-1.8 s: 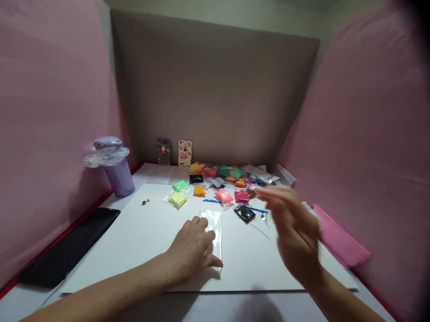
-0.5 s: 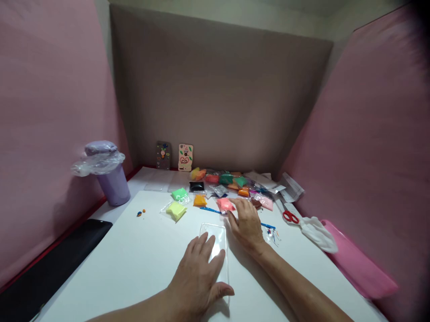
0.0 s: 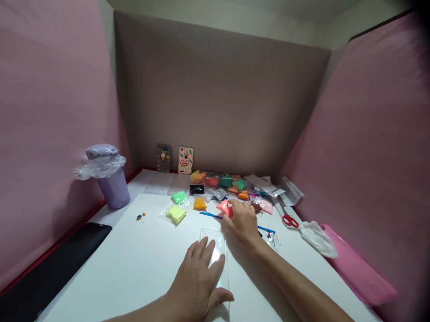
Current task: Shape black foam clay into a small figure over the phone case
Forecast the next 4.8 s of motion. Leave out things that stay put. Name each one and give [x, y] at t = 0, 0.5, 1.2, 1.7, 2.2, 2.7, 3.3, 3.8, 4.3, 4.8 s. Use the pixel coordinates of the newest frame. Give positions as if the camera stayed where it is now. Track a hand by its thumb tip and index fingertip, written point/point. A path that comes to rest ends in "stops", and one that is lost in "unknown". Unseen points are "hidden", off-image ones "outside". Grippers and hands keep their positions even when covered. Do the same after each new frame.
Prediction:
coral pink clay packet: [225, 208] [230, 226] [228, 213] [225, 213] [224, 212] [225, 213] [228, 214] stops
left hand: [233, 302]/[223, 257] [231, 299]/[224, 258] [228, 293]/[222, 257] [232, 292]/[223, 257] [230, 289]/[223, 258] [226, 280]/[225, 260] [212, 273]/[225, 254] [212, 275]/[223, 258] [213, 277]/[222, 261] [210, 280]/[223, 258]
right hand: [226, 213]/[227, 205] [233, 229]/[231, 226] [231, 215]/[231, 220] [230, 211]/[230, 216] [229, 210]/[230, 220] [228, 216]/[225, 220] [216, 280]/[212, 279] [220, 285]/[208, 285] [222, 296]/[209, 294] [220, 296]/[210, 295]

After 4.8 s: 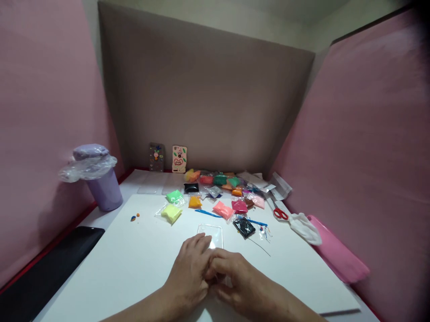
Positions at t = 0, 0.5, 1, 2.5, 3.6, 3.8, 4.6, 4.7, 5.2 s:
left hand: [207, 274]/[219, 253] [207, 273]/[219, 252] [210, 276]/[221, 253] [219, 270]/[218, 263] [197, 248]/[210, 238] [196, 245]/[208, 237] [201, 246]/[208, 237] stops
right hand: [217, 289]/[207, 288] [221, 287]/[208, 291] [220, 292]/[210, 290] [257, 202]/[259, 202] [231, 226]/[230, 232] [217, 241]/[216, 245] [221, 242]/[215, 238] stops

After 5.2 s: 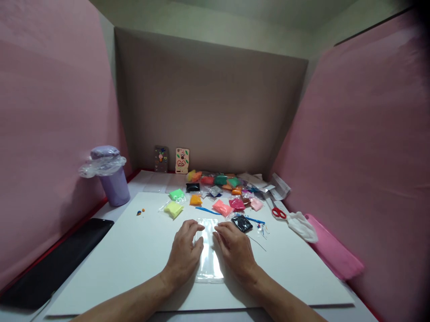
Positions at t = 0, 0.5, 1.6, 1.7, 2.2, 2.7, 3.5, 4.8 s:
coral pink clay packet: [222, 207] [222, 207] [222, 207] [222, 207] [222, 207] [222, 207] [219, 206] [197, 223]
left hand: [199, 238]/[206, 230] [199, 238]/[207, 231] [198, 241]/[206, 232] [198, 241]/[206, 232] [198, 241]/[206, 232] [198, 238]/[205, 231] [195, 238]/[204, 231] [201, 224]/[199, 226]
right hand: [219, 233]/[213, 232] [220, 231]/[214, 232] [221, 231]/[213, 229] [221, 231]/[213, 229] [220, 231]/[214, 230] [221, 229]/[214, 230] [222, 211]/[223, 207] unknown

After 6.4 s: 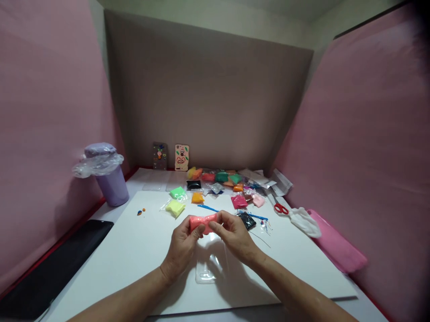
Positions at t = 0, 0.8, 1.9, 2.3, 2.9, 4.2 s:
coral pink clay packet: [204, 223] [207, 225] [222, 201] [218, 202] stops
black foam clay packet: [194, 184] [194, 184] [194, 184] [194, 184] [190, 185] [204, 229]
left hand: [204, 223]/[203, 229] [203, 217]/[202, 232] [200, 217]/[202, 214] [200, 217]/[201, 215] [200, 217]/[200, 216] [214, 236]/[210, 228]
right hand: [211, 221]/[213, 229] [212, 220]/[215, 228] [225, 198]/[225, 199] [211, 193]/[213, 193] [190, 187]/[192, 183] [218, 222]/[217, 228]

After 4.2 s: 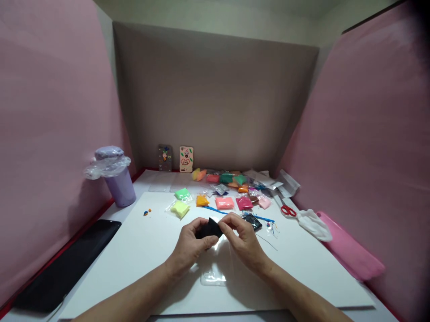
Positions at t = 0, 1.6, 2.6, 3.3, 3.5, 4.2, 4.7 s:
black foam clay packet: [209, 230] [205, 235] [205, 233] [204, 236] [204, 236] [205, 240] [205, 243]
red-handled scissors: [286, 207] [284, 207] [236, 249] [234, 248] [234, 247] [233, 248] [233, 250]
left hand: [219, 237]/[215, 229] [216, 230]/[215, 234] [215, 229]/[213, 229] [215, 232]/[216, 228] [215, 232]/[216, 229] [219, 239]/[217, 239] [223, 241]/[219, 242]
right hand: [223, 223]/[222, 229] [286, 202]/[288, 201] [243, 261]/[239, 251] [244, 259]/[236, 252] stops

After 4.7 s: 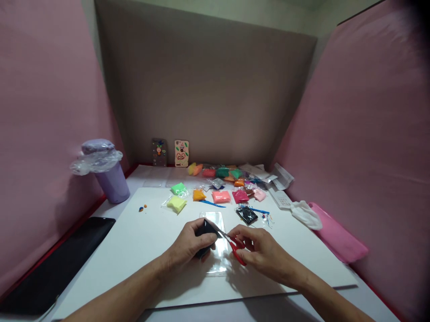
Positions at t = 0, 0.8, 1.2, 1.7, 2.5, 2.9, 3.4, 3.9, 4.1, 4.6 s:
black foam clay packet: [205, 237] [209, 241] [209, 240] [196, 225] [196, 226] [197, 225] [196, 225] [203, 226] [206, 229] [210, 238]
red-handled scissors: [231, 242] [228, 244] [227, 243] [247, 222] [276, 216] stops
left hand: [221, 234]/[217, 235] [221, 242]/[219, 242] [221, 243]/[219, 242] [202, 212]/[203, 218] [203, 214]/[203, 221] [203, 213]/[203, 221] [203, 212]/[202, 220] [211, 222]/[211, 220] [214, 226]/[213, 225] [220, 235]/[222, 227]
right hand: [242, 251]/[233, 246] [238, 255]/[229, 248] [236, 253]/[228, 246] [252, 224]/[245, 222] [286, 221]/[283, 225] [261, 216]/[255, 217] [232, 227]/[225, 227] [254, 208]/[249, 210] [223, 215]/[224, 227] [220, 232]/[226, 239]

